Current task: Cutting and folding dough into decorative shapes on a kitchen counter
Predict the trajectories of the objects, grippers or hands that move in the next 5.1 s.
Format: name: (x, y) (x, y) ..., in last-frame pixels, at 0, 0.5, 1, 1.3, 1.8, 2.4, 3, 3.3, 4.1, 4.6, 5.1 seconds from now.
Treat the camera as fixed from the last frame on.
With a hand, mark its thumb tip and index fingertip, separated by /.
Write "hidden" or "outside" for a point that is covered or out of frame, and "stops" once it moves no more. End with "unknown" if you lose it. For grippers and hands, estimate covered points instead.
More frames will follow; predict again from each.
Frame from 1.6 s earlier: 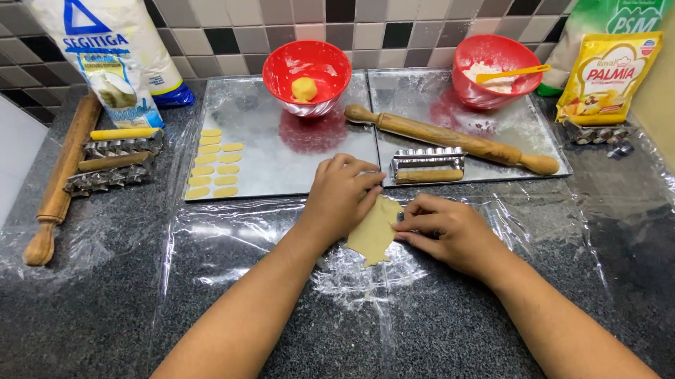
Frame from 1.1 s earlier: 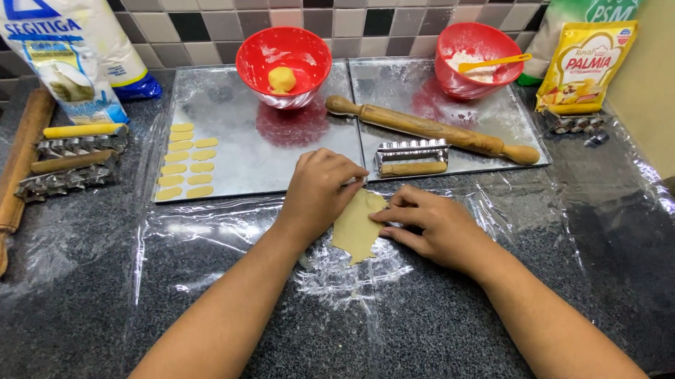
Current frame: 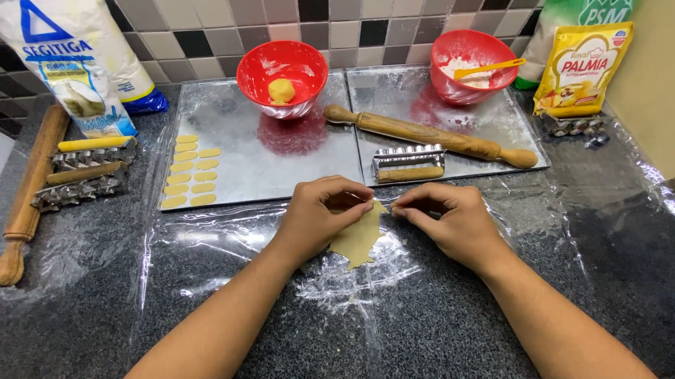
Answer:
flat sheet of dough: (359, 236) (359, 236) (359, 236) (359, 236) (353, 234) (352, 216) (355, 241) (357, 232) stops
metal dough cutter with light wooden handle: (409, 165) (409, 165) (409, 165) (409, 165) (409, 165) (409, 165) (409, 165) (409, 165) (406, 165) (406, 197) (402, 214)
left hand: (367, 207)/(373, 192) (383, 219)/(386, 208) (376, 198)/(376, 197) (346, 171)/(346, 167) (358, 186)/(359, 168) (359, 217)/(362, 205) (363, 225)/(362, 214) (364, 203)/(366, 187) (358, 197)/(364, 189) (366, 210)/(367, 179) (367, 232)/(378, 205)
right hand: (399, 212)/(395, 200) (387, 214)/(385, 190) (395, 220)/(384, 170) (388, 206)/(384, 194) (375, 207)/(374, 203) (390, 208)/(387, 195) (379, 227)/(377, 218) (401, 185)/(402, 178) (411, 181)/(409, 163) (403, 199)/(400, 178) (396, 216)/(395, 203)

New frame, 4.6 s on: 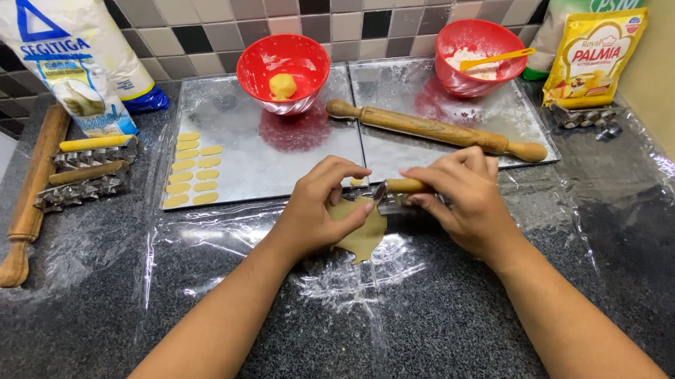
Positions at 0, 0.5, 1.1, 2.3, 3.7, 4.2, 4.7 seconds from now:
metal dough cutter with light wooden handle: (411, 193) (407, 210) (406, 213) (404, 213) (411, 158) (417, 159) (417, 159)
left hand: (370, 207)/(371, 175) (371, 229)/(382, 202) (367, 233)/(379, 204) (370, 230)/(375, 207) (365, 204)/(375, 193) (371, 209)/(379, 188) (364, 198)/(376, 184)
right hand: (408, 195)/(405, 174) (401, 212)/(399, 199) (388, 210)/(390, 197) (390, 210)/(386, 207) (400, 170)/(397, 162) (378, 220)/(381, 206) (381, 226)/(377, 207)

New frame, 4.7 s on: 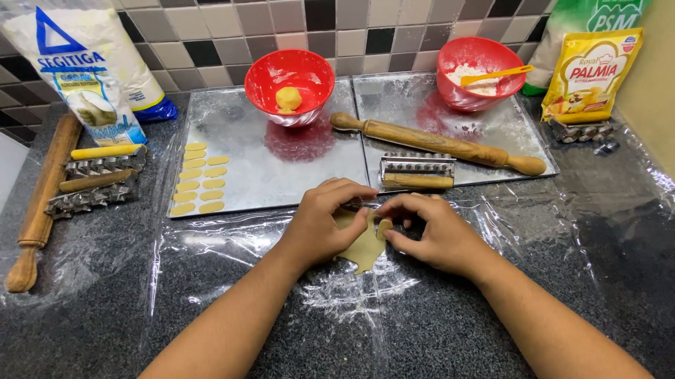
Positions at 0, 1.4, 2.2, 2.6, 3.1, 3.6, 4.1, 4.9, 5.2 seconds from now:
oval dough cutout: (384, 228) (388, 223) (381, 226) (383, 223) (397, 207) (383, 216) (382, 216) (378, 206) (374, 202)
left hand: (367, 209)/(378, 195) (386, 241)/(380, 229) (387, 245)/(378, 238) (386, 239)/(382, 236) (382, 236)/(391, 230) (377, 214)/(379, 185) (381, 224)/(382, 190) (376, 213)/(374, 186) (374, 210)/(370, 184)
right hand: (383, 236)/(379, 218) (390, 221)/(386, 216) (388, 231)/(389, 212) (385, 231)/(385, 214) (398, 206)/(401, 192) (383, 222)/(381, 197) (387, 216)/(389, 185) (395, 202)/(391, 202) (390, 220)/(392, 216)

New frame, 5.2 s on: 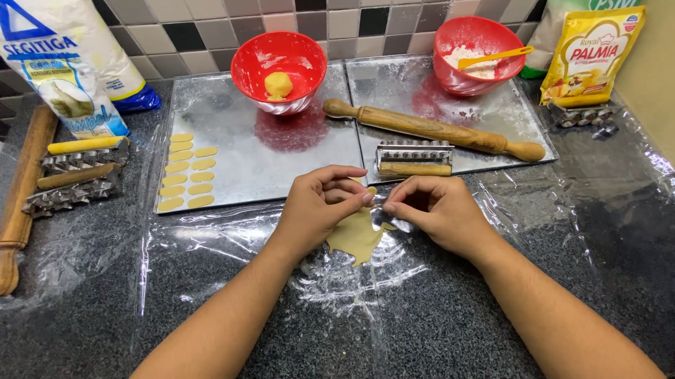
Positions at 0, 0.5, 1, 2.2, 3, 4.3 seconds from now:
oval dough cutout: (370, 192) (370, 192) (375, 199) hidden (220, 140) (204, 142)
left hand: (370, 200)/(366, 174) (371, 200)/(367, 174) (374, 206)/(371, 178) (344, 185)/(332, 145) (205, 138)/(187, 110) (192, 131)/(168, 103)
right hand: (387, 211)/(388, 206) (388, 234)/(389, 229) (394, 203)/(389, 211) (388, 196)/(389, 188) stops

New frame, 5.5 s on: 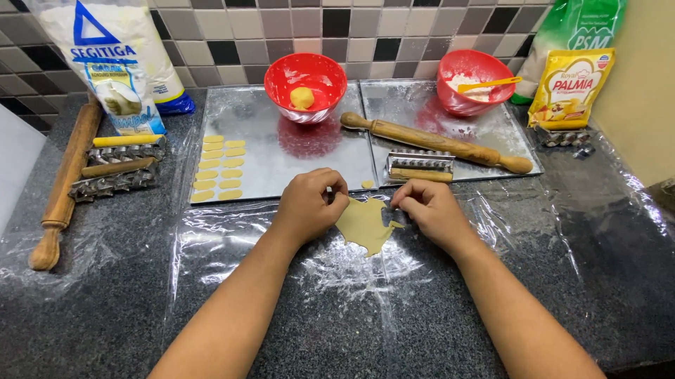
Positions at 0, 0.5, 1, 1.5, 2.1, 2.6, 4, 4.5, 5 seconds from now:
left hand: (338, 194)/(343, 197) (355, 203)/(363, 192) (364, 202)/(373, 179) (366, 194)/(371, 183) (361, 183)/(367, 177) (361, 190)/(365, 184) (400, 220)/(391, 212) (382, 185)/(372, 191) (391, 208)/(387, 215)
right hand: (401, 202)/(392, 203) (390, 212)/(381, 199) (395, 228)/(392, 225) (401, 235)/(403, 227) (411, 227)/(402, 216) (407, 207)/(408, 203) (392, 217)/(384, 184) (414, 212)/(389, 171) (380, 218)/(379, 206)

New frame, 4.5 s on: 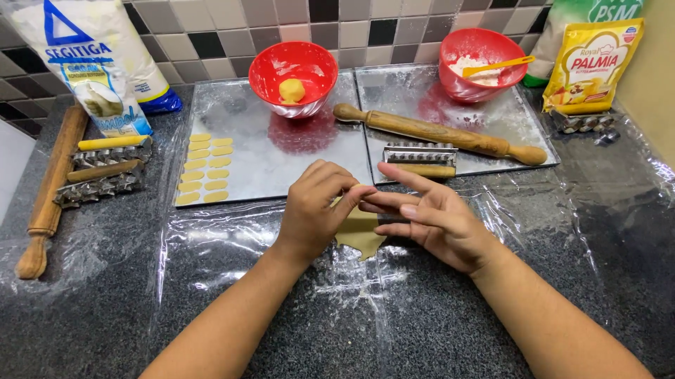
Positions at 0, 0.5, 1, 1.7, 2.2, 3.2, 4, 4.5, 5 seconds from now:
small dough scrap: hidden hidden hidden (378, 206) (378, 206) (379, 207) hidden hidden (359, 183)
left hand: (371, 185)/(362, 192) (384, 209)/(381, 216) (383, 209)/(386, 218) (377, 197)/(383, 206) (380, 211)/(384, 212) (381, 203)/(383, 217) (380, 205)/(387, 217) (366, 188)/(370, 177) (348, 181)/(358, 158)
right hand: (406, 214)/(380, 169) (372, 221)/(370, 208) (383, 206)/(374, 204) (376, 213)/(373, 196) (380, 209)/(373, 201) (377, 209)/(374, 206) (379, 207)/(380, 209) (378, 205)/(380, 176) (385, 210)/(381, 186)

